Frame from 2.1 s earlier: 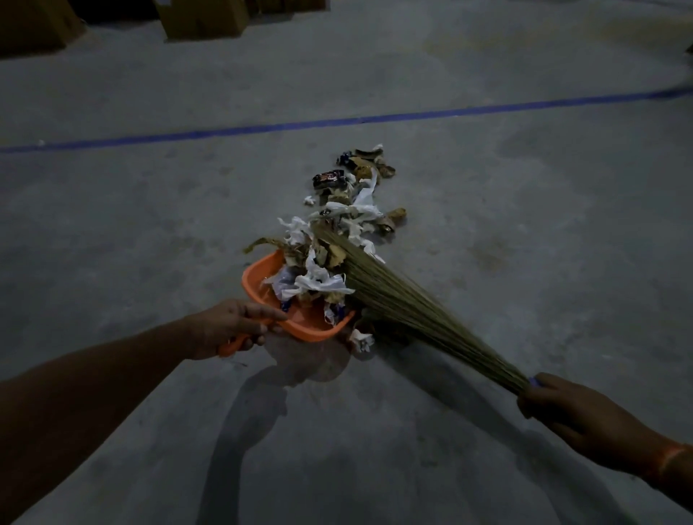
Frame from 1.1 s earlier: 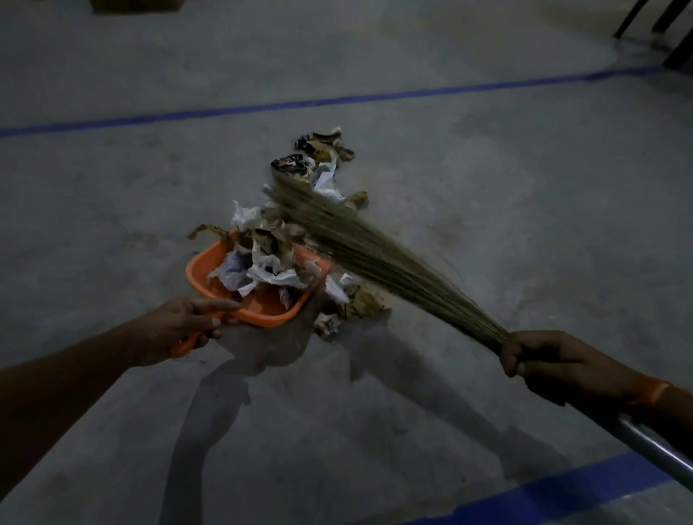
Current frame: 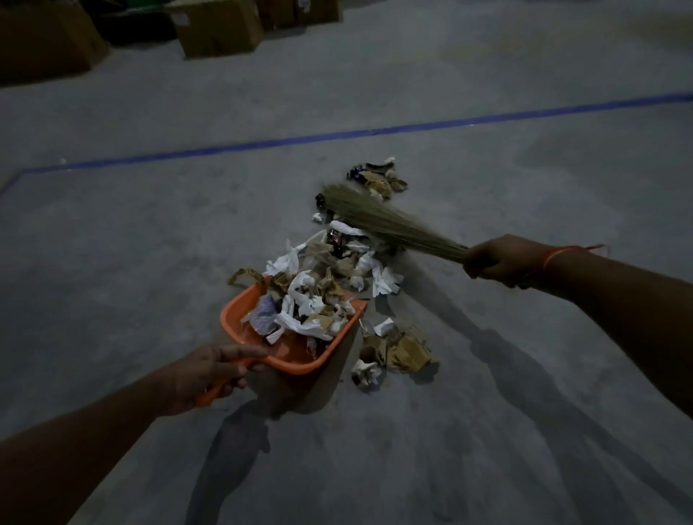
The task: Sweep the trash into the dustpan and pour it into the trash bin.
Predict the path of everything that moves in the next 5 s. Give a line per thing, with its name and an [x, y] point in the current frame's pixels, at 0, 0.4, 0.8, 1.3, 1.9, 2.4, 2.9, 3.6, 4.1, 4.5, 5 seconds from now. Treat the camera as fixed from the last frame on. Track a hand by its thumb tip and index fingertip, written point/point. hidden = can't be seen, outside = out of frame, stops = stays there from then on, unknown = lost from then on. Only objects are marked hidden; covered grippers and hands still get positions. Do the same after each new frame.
orange plastic dustpan: [290, 327] [294, 320] [316, 290] [579, 202] hidden hidden hidden hidden hidden hidden hidden
grass broom with metal handle: [417, 235] [407, 297] [442, 309] outside hidden hidden hidden hidden hidden hidden hidden
bunch of crumpled white and brown paper: [303, 294] [299, 301] [316, 285] [464, 260] hidden hidden hidden hidden hidden hidden hidden
pile of paper and cardboard scraps: [363, 233] [380, 220] stops
left hand: [253, 375]/[266, 356] [256, 367]/[277, 346] [280, 350]/[303, 328] [460, 350]/[522, 310] unknown
right hand: [485, 271]/[475, 277] [498, 356]/[492, 360] [574, 410]/[570, 419] unknown

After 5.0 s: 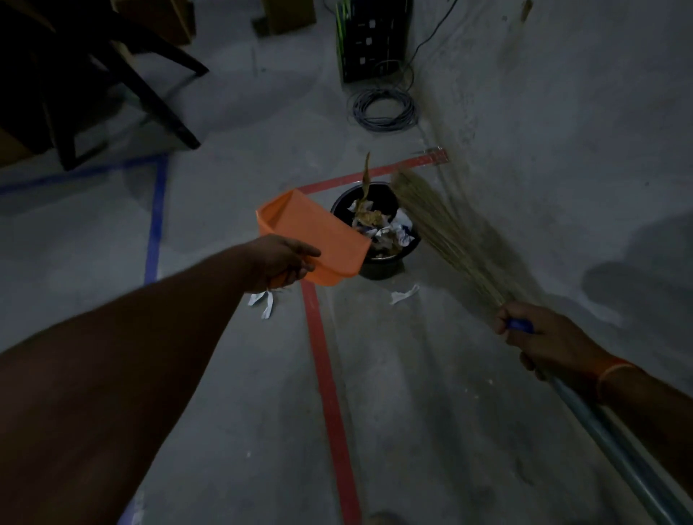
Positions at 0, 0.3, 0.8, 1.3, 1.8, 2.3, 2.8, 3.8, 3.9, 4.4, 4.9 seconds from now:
orange plastic dustpan: [312, 236] [283, 268] [211, 330] [99, 403] [71, 412] [63, 416] outside outside outside outside hidden
grass broom with metal handle: [460, 249] [497, 320] [406, 388] [282, 378] [262, 355] [275, 354] [161, 384] outside outside outside outside
curled white paper strip: [262, 302] [262, 302] [262, 302] [262, 302] [262, 302] [262, 302] [141, 350] hidden hidden hidden hidden
small white paper scrap: [404, 294] [404, 294] [404, 294] [404, 294] [404, 294] [271, 284] hidden hidden hidden hidden hidden
left hand: [300, 269]/[317, 257] [274, 313]/[292, 296] [206, 385]/[224, 362] [113, 457]/[123, 430] [94, 467]/[99, 440] [91, 463]/[92, 439] outside/[13, 513] outside outside outside outside
right hand: [510, 333]/[500, 333] [533, 414]/[524, 408] [444, 463]/[427, 458] [321, 424]/[307, 432] [314, 405]/[306, 409] [312, 400]/[303, 405] [219, 396]/[210, 406] outside outside outside outside

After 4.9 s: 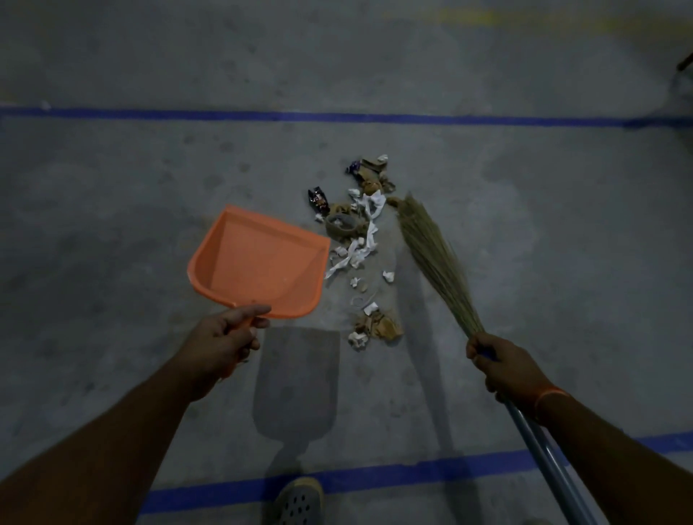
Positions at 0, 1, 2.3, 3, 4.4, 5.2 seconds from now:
orange plastic dustpan: [260, 264] [412, 277] [417, 343] [420, 389] [478, 486] [432, 388]
grass broom with metal handle: [446, 279] [513, 167] [444, 242] [416, 221] [416, 246] [413, 248]
pile of paper and cardboard scraps: [357, 227] [357, 227] [363, 280] [362, 300] stops
black snack wrapper: [318, 200] [318, 200] [318, 200] [321, 239] hidden hidden
left hand: [252, 332]/[269, 310] [442, 335]/[438, 312] [445, 385]/[436, 367] [458, 427]/[442, 417] outside [469, 436]/[458, 420]
right hand: [480, 358]/[474, 361] [563, 204]/[559, 207] [484, 241]/[486, 248] [462, 220]/[459, 227] [460, 246]/[453, 250] [457, 245]/[453, 251]

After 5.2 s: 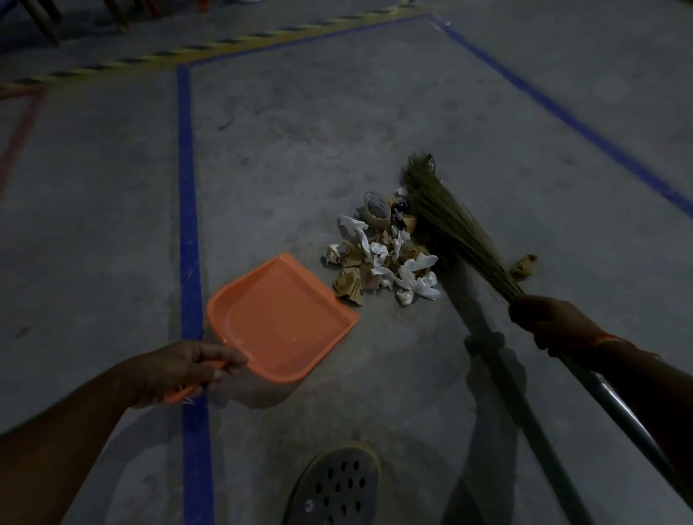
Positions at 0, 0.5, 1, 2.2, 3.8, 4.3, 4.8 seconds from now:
orange plastic dustpan: [279, 319] [270, 304] hidden hidden hidden hidden [304, 361]
grass broom with metal handle: [472, 244] [471, 247] hidden hidden hidden hidden [416, 338]
pile of paper and cardboard scraps: [384, 254] [384, 254] [384, 254] hidden hidden hidden [337, 351]
left hand: [219, 379]/[242, 366] [205, 377]/[220, 358] unknown

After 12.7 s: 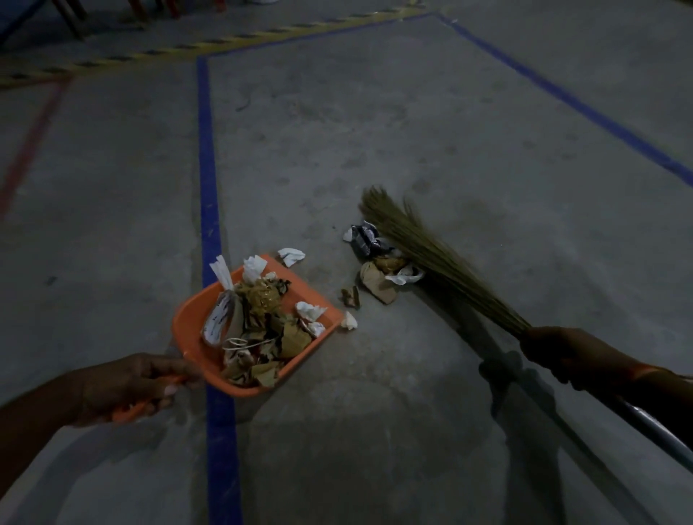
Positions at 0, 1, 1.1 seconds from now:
orange plastic dustpan: [256, 327] [281, 320] [279, 319]
grass broom with metal handle: [460, 276] [385, 304] [374, 312]
pile of paper and cardboard scraps: [265, 325] [287, 313] [287, 315]
left hand: [179, 396]/[200, 381] [228, 369]/[247, 352] [231, 368]/[249, 351]
right hand: [534, 355]/[526, 355] [486, 391]/[467, 391] [481, 400]/[462, 399]

